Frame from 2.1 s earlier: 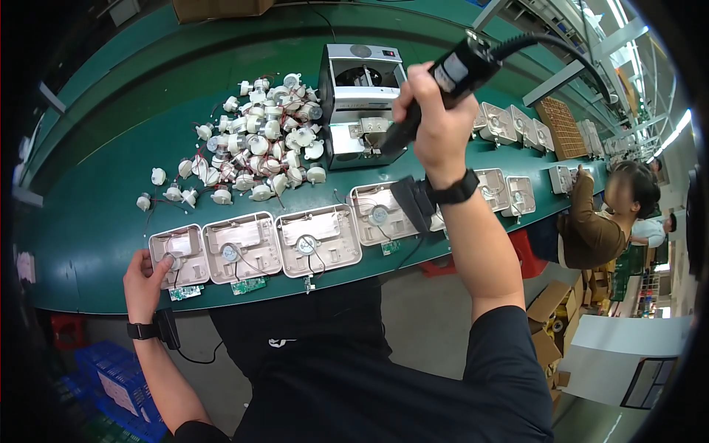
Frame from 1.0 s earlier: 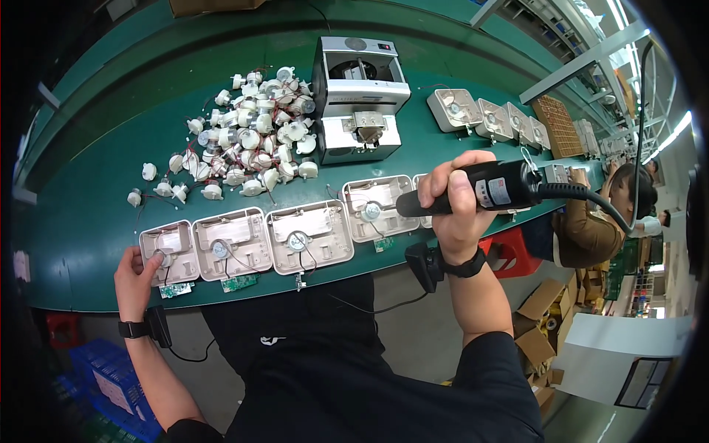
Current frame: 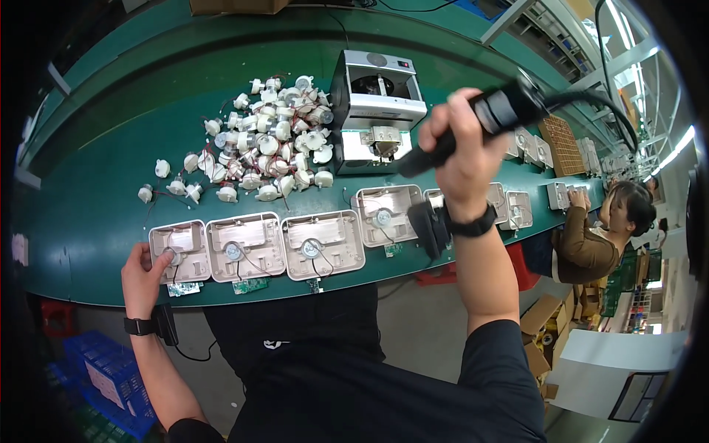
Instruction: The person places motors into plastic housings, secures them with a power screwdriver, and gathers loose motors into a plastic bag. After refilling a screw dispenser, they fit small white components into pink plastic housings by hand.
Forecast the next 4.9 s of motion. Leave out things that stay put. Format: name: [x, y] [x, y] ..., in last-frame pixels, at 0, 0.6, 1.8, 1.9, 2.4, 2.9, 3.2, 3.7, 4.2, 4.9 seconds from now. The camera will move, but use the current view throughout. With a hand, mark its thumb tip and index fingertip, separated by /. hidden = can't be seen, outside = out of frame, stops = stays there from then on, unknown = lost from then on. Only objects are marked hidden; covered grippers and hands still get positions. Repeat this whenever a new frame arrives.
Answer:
black electric screwdriver: [479, 122] [436, 192] [458, 111] [469, 155] [425, 222] [455, 151] [448, 105] [407, 222] [429, 182] [363, 226]
pale pink plastic housing: [179, 253] [183, 250] [211, 249] [212, 249] [214, 246] [217, 246] [227, 245] [229, 243] stops
pale pink plastic housing: [246, 246] [246, 246] [280, 240] [279, 239] [279, 239] [284, 236] [295, 236] stops
pale pink plastic housing: [323, 244] [323, 244] [347, 234] [342, 233] [342, 233] [349, 228] [361, 229] stops
pale pink plastic housing: [388, 215] [388, 215] [408, 204] stops
left hand: [166, 255]/[154, 253] [169, 252]/[159, 248] [198, 252]/[181, 249] [198, 251]/[182, 249] [200, 249]/[185, 247] [205, 249]/[188, 247] [213, 248]/[195, 245] [216, 246]/[198, 245] [217, 248]/[198, 247] [222, 244]/[203, 243]
right hand: [455, 104]/[455, 100] [399, 184]/[411, 168] [437, 93]/[434, 89] [448, 133]/[443, 123] [388, 222]/[400, 195] [424, 136]/[429, 119] [430, 86]/[433, 84] [365, 225]/[380, 196] [398, 168]/[405, 148] [336, 225]/[343, 189]

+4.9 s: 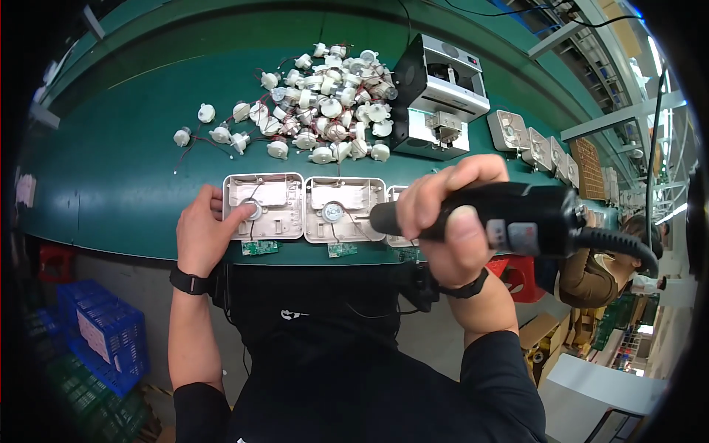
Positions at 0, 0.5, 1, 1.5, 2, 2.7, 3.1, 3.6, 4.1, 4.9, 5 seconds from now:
black electric screwdriver: [487, 219] [426, 198] [543, 145] [523, 171] [386, 192] [545, 128] [525, 142] [318, 164] [288, 170] [514, 129] [465, 144]
pale pink plastic housing: [264, 206] [260, 209] [260, 211] [260, 211] [258, 213] [261, 211] [260, 211] [253, 215] [241, 214] [259, 212] [260, 212]
left hand: [251, 208]/[226, 203] [252, 210]/[226, 208] [246, 213]/[219, 207] [247, 212]/[220, 208] [250, 212]/[223, 208] [246, 213]/[219, 209] [248, 213]/[220, 208] [253, 210]/[224, 207] [249, 212]/[221, 208] [256, 218]/[221, 179] [261, 216]/[225, 177]
right hand: [465, 212]/[463, 172] [366, 198]/[389, 168] [531, 119]/[533, 111] [511, 150]/[505, 131] [311, 201]/[333, 171] [533, 99]/[534, 93] [517, 112]/[512, 102] [228, 189]/[242, 156] [249, 187]/[257, 158] [495, 93]/[489, 88] [418, 118]/[418, 92]

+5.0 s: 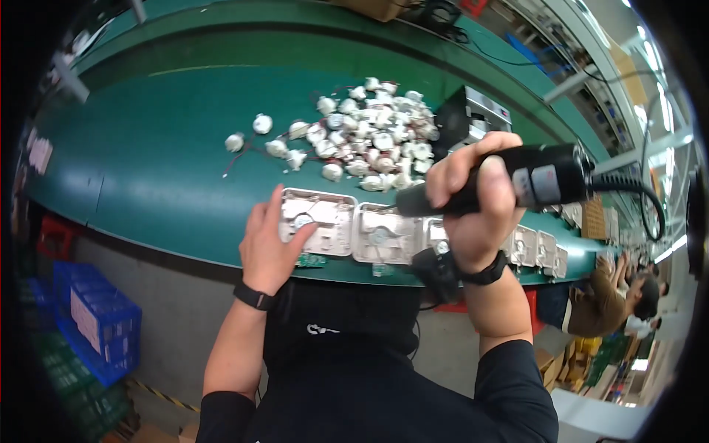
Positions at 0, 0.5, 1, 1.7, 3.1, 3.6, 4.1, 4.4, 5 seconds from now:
black electric screwdriver: [504, 181] [346, 177] [350, 177] [330, 208] outside outside hidden hidden hidden
pale pink plastic housing: [317, 223] [306, 225] [298, 218] [288, 207] [326, 231] [326, 231] [392, 254] [517, 240] [552, 228]
pale pink plastic housing: [385, 235] [385, 235] [385, 235] [385, 235] [385, 235] [385, 235] [385, 235] [546, 243] [578, 233]
pale pink plastic housing: [439, 239] [439, 239] [439, 239] [439, 239] [439, 239] [439, 239] [514, 254] [562, 245] [585, 240]
right hand: [487, 162]/[484, 143] [267, 196]/[281, 165] [266, 197]/[282, 165] [270, 205]/[288, 173] outside [516, 233]/[522, 242] [502, 254]/[502, 262] [553, 249]/[553, 256] [533, 270]/[532, 272]

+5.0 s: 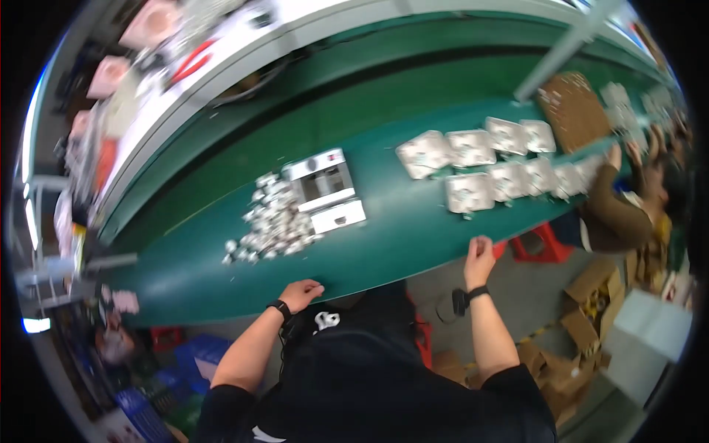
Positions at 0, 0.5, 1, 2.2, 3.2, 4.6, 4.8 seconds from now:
clear plastic bag: hidden hidden [445, 384] [445, 384] [445, 384] [395, 439] [324, 434]
left hand: [319, 289]/[317, 285] [240, 246]/[233, 230] [253, 293]/[254, 287] [282, 295]/[275, 289] [428, 372]/[427, 363] [383, 425]/[386, 425] [307, 404]/[307, 410]
right hand: [472, 238]/[476, 237] [322, 251]/[334, 245] [324, 407]/[316, 404] [298, 424]/[289, 423] [436, 388]/[441, 391] [410, 438]/[409, 433] [347, 434]/[342, 432]

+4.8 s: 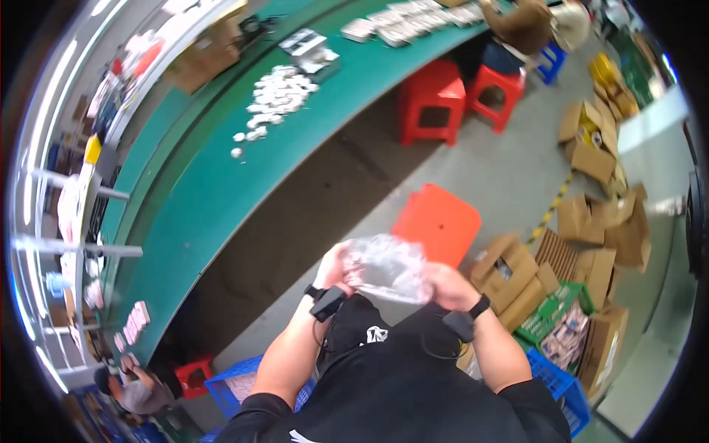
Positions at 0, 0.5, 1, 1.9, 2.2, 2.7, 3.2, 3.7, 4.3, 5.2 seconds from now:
clear plastic bag: [385, 268] [212, 215] [205, 131] [228, 129] [233, 123] [225, 121] [227, 110] [226, 118] [234, 121] [232, 123]
bunch of small white wired motors: hidden hidden [287, 96] [273, 79] [261, 94] [236, 112] [223, 102] hidden hidden hidden
bunch of small white wired motors: hidden hidden hidden hidden hidden hidden hidden [272, 105] [245, 87] hidden
left hand: [346, 244]/[350, 253] [177, 220]/[185, 212] [200, 132]/[209, 127] [230, 113]/[239, 112] [237, 103]/[250, 99] [245, 115]/[249, 111] [212, 118]/[212, 116] [205, 123]/[209, 123] [214, 122]/[216, 120] [205, 123]/[208, 121]
right hand: [420, 269]/[413, 274] [245, 179]/[250, 173] [286, 117]/[275, 96] [268, 84]/[266, 80] [260, 87]/[255, 91] [243, 98]/[235, 104] [233, 103]/[236, 105] [272, 114]/[257, 101] [243, 91]/[241, 86] [284, 101]/[284, 92]

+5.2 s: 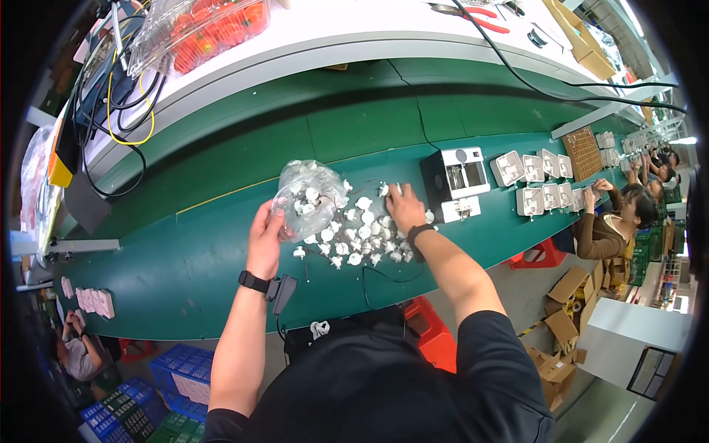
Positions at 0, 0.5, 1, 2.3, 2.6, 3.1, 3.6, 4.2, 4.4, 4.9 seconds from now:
clear plastic bag: [309, 199] [313, 195] [298, 193] [298, 193] [298, 193] [304, 198] [310, 198] [281, 188] [283, 203] [282, 216]
bunch of small white wired motors: [360, 238] [360, 238] [360, 238] [311, 204] [300, 201] [298, 215] hidden hidden hidden hidden
left hand: [279, 212]/[284, 202] [296, 209]/[299, 196] [323, 274]/[301, 244] [295, 208]/[303, 192] [285, 205]/[292, 194] [272, 219]/[260, 209] [276, 207]/[269, 209] [232, 203]/[229, 211] [234, 214]/[235, 215] [260, 255]/[239, 232]
right hand: [386, 201]/[392, 186] [306, 185]/[302, 189] [401, 251]/[414, 210] [308, 216]/[298, 189] [295, 204]/[291, 187] [300, 196]/[296, 174] [320, 201]/[326, 191] [322, 174]/[330, 180] [343, 188]/[344, 169] [352, 221]/[347, 195]

